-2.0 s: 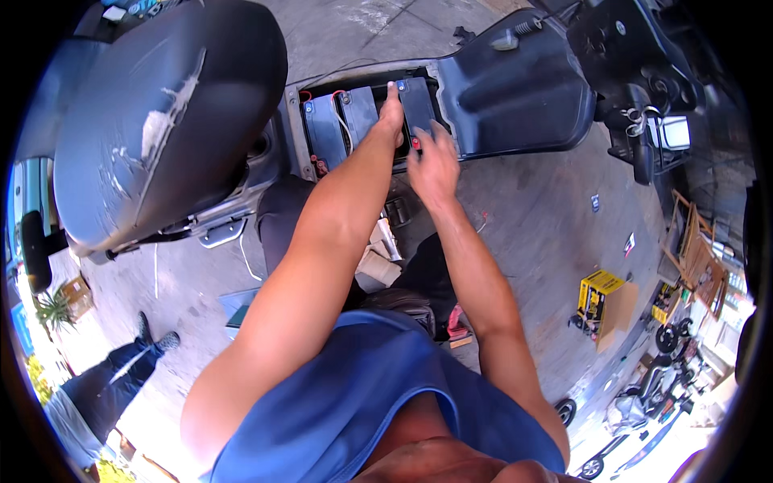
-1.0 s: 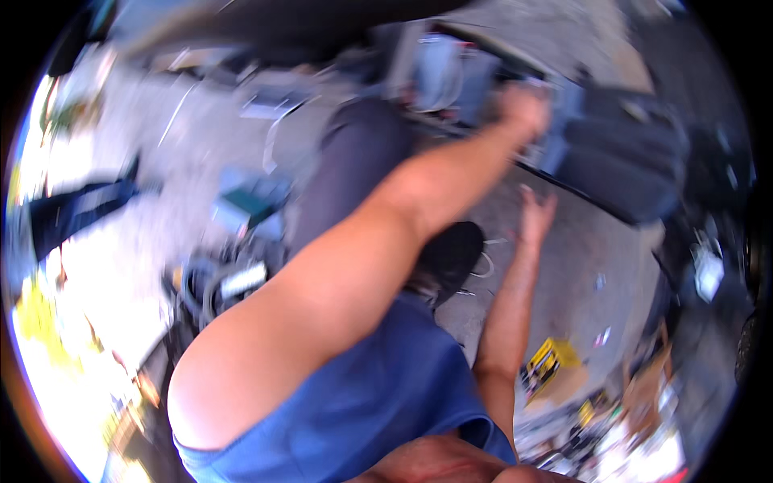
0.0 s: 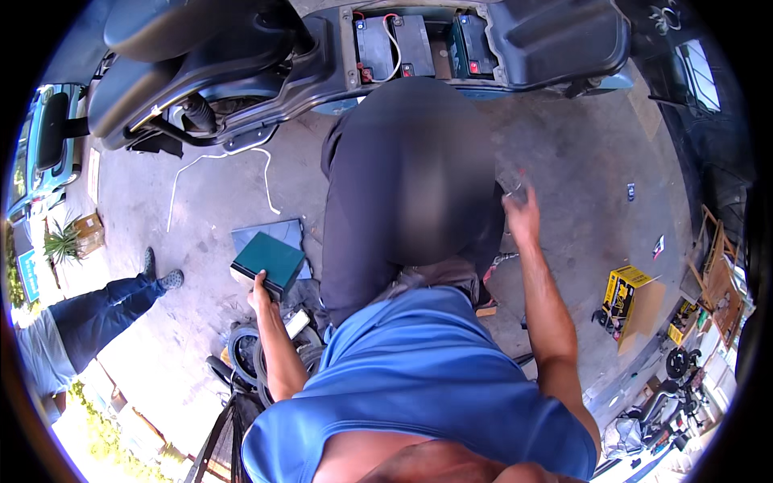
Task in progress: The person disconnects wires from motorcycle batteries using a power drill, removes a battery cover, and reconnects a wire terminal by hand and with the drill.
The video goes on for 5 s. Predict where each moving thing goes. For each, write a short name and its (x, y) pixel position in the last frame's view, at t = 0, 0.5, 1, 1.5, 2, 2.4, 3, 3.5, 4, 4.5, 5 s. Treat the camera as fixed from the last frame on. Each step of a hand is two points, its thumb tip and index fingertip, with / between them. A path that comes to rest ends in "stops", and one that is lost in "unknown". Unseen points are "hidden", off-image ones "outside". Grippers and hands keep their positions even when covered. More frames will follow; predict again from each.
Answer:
teal battery with dark top: (268, 263) (285, 234) (487, 202) (485, 125) (503, 71) (469, 24) (450, 35) (452, 58) (454, 64) (446, 49) (446, 49)
left hand: (261, 272)/(260, 275) (261, 350)/(185, 248) (444, 94)/(467, 105) (436, 89)/(479, 108) (416, 70)/(471, 98) (489, 82)/(494, 84) (498, 85)/(502, 85) (476, 85)/(478, 81) (482, 88)/(482, 81) (453, 75)/(452, 68) (337, 108)/(342, 98)
right hand: (503, 198)/(521, 182) (455, 252)/(399, 141) (527, 193)/(484, 177) (484, 194)/(420, 149) (534, 75)/outside (468, 5)/outside (451, 19)/outside (434, 41)/(460, 14) (433, 44)/(458, 20) (486, 86)/(497, 64) (498, 223)/(508, 225)

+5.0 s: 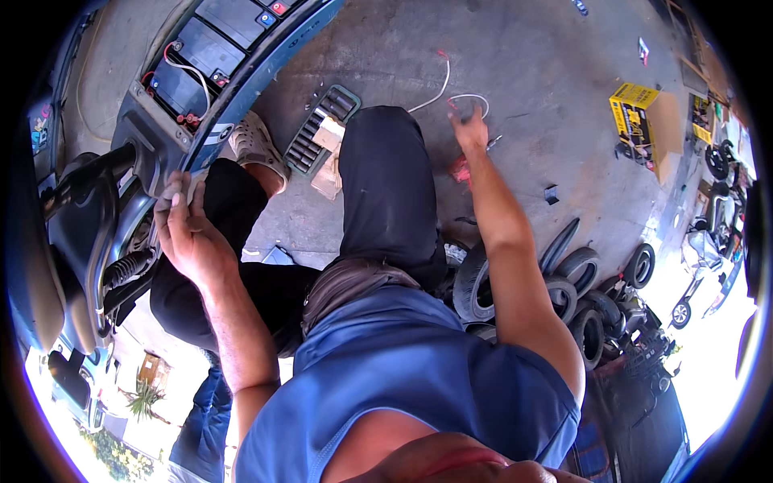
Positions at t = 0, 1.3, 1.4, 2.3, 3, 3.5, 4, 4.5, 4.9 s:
white jumper wire with red ends: (478, 98) (225, 163) (223, 170) (314, 143) (255, 212) (332, 134) (360, 114) (320, 119) (258, 118)
red cordless drill: (463, 169) (463, 169) (463, 169) (463, 169) (463, 169) (463, 169) (463, 169) (463, 169) (481, 158)
left hand: (174, 198)/(173, 182) (210, 251)/(200, 222) (213, 252)/(205, 221) (304, 219)/(291, 200) (281, 236)/(276, 221) (335, 208)/(335, 188) (366, 202)/(368, 177) (282, 145)/(293, 113) (184, 153)/(182, 135)
right hand: (457, 117)/(470, 110) (443, 88)/(450, 79) (444, 87)/(450, 78) (330, 226)/(329, 212) (311, 234)/(315, 223) (355, 210)/(359, 205) (382, 200)/(394, 189) (485, 142)/(503, 128) (477, 169)/(493, 152)

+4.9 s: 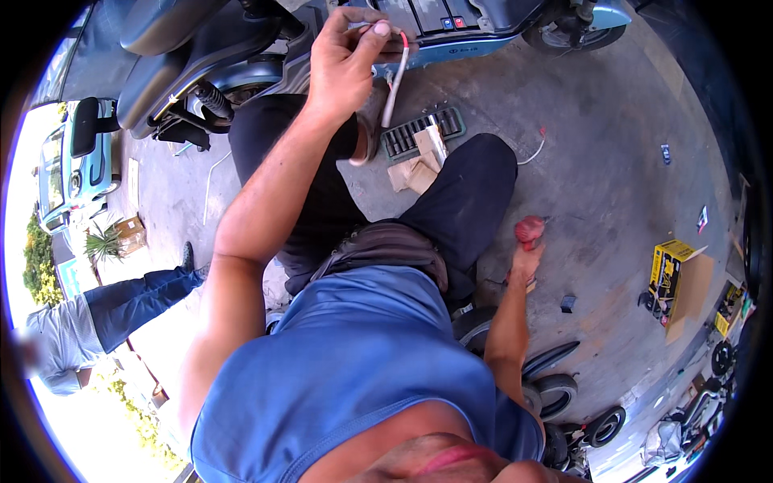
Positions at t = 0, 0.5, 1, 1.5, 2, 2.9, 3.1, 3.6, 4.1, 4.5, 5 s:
white jumper wire with red ends: (395, 85) (389, 20) (452, 38) (447, 41) (453, 47) (451, 46) (449, 46) (450, 44) (451, 43) (431, 38) (431, 38)
red cordless drill: (529, 234) (560, 94) (510, 27) (511, 27) (507, 20) outside outside outside outside outside (574, 150)
left hand: (387, 29)/(391, 22) (455, 11)/(451, 5) (465, 25)/(465, 21) (462, 24)/(464, 21) (461, 25)/(462, 24) (459, 31)/(460, 23) (460, 30)/(461, 21) (461, 31)/(460, 21) (460, 27)/(460, 19) (432, 88)/(427, 87) (430, 124)/(422, 123)
right hand: (521, 242)/(541, 237) (539, 112)/(546, 104) (505, 48)/(509, 50) (504, 47)/(507, 48) (501, 40)/(502, 44) (488, 16)/(502, 25) (482, 13)/(498, 22) (482, 15)/(497, 24) (482, 12)/(496, 19) (511, 27)/(520, 18) (552, 169)/(559, 162)

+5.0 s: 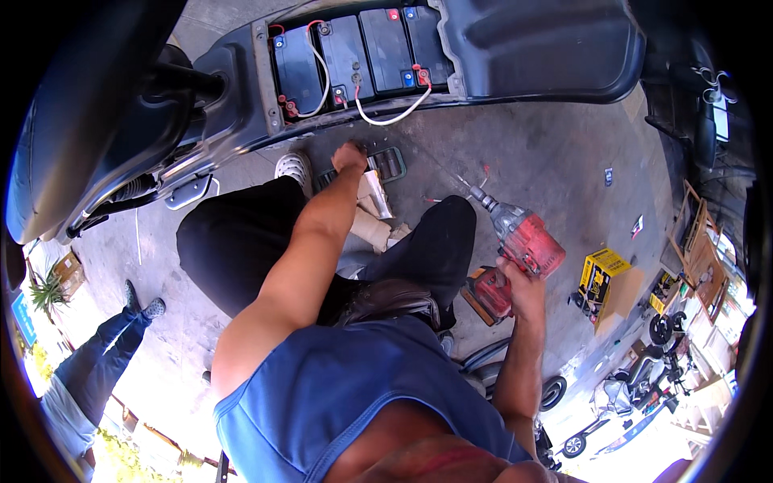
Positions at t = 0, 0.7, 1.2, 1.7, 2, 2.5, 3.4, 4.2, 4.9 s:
white jumper wire with red ends: (388, 122) (388, 122) (388, 122) (388, 122) (388, 122) (370, 99) (402, 87) (414, 82) (409, 78)
red cordless drill: (524, 248) (495, 233) (498, 255) (477, 259) (480, 246) (506, 244) (510, 249) (511, 247) (499, 175)
left hand: (365, 152)/(356, 148) (355, 165)/(359, 150) (354, 181)/(364, 165) (380, 181)/(391, 176) (418, 180)/(436, 175) (354, 71)/(333, 73) (393, 67)/(376, 63) (419, 70)/(399, 61) (408, 70)/(397, 66)
right hand: (498, 260)/(506, 251) (460, 253)/(468, 244) (459, 277)/(468, 267) (443, 269)/(459, 239) (442, 255)/(454, 229) (470, 245)/(481, 230) (474, 251)/(484, 237) (475, 251)/(488, 235) (471, 187)/(480, 176)

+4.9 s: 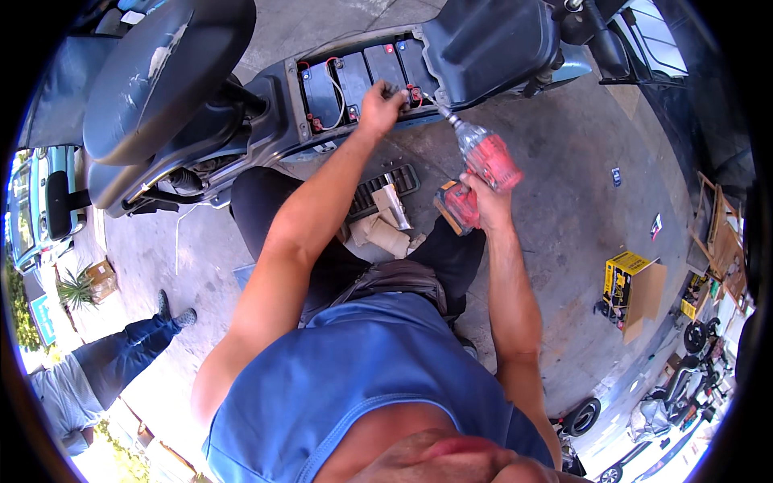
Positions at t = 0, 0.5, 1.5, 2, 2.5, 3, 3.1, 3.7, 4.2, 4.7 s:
red cordless drill: (486, 163) (464, 146) (428, 73) (434, 75) (419, 63) (422, 65) (424, 65) (424, 66) (541, 237) (525, 349)
left hand: (405, 91)/(397, 90) (400, 86)/(402, 91) (408, 99)/(395, 86) (403, 96)/(403, 86) (404, 98)/(401, 86) (403, 97)/(404, 85) (404, 96)/(404, 85) (405, 95)/(404, 85) (473, 151)/(476, 135) (382, 165)/(379, 156)
right hand: (463, 176)/(470, 166) (442, 162)/(448, 153) (436, 101)/(444, 99) (441, 102)/(450, 102) (429, 93)/(440, 98) (432, 93)/(444, 101) (432, 93)/(444, 101) (438, 92)/(449, 95) (514, 237)/(533, 217) (511, 336)/(518, 338)

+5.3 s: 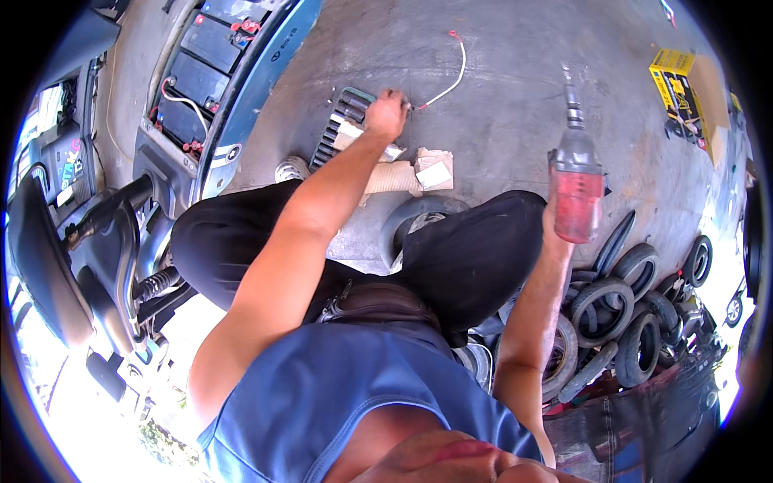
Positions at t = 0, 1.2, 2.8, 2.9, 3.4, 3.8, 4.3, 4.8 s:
white jumper wire with red ends: (457, 82) (281, 218) (138, 131) (130, 155) (118, 150) (116, 161) (153, 36) (212, 11)
red cordless drill: (576, 191) (387, 115) (234, 51) (199, 59) (134, 57) (136, 51) outside outside
left hand: (405, 104)/(398, 98) (279, 181)/(269, 167) (108, 62)/(127, 47) (107, 58)/(120, 44) (110, 68)/(118, 55) (111, 67)/(115, 55) (175, 16)/(181, 19) (226, 8)/(233, 7)
right hand: (553, 176)/(568, 173) (336, 161)/(347, 104) (195, 109)/(217, 70) (185, 122)/(197, 84) (137, 112)/(140, 68) (137, 104)/(140, 54) (150, 13)/outside (205, 10)/(219, 4)

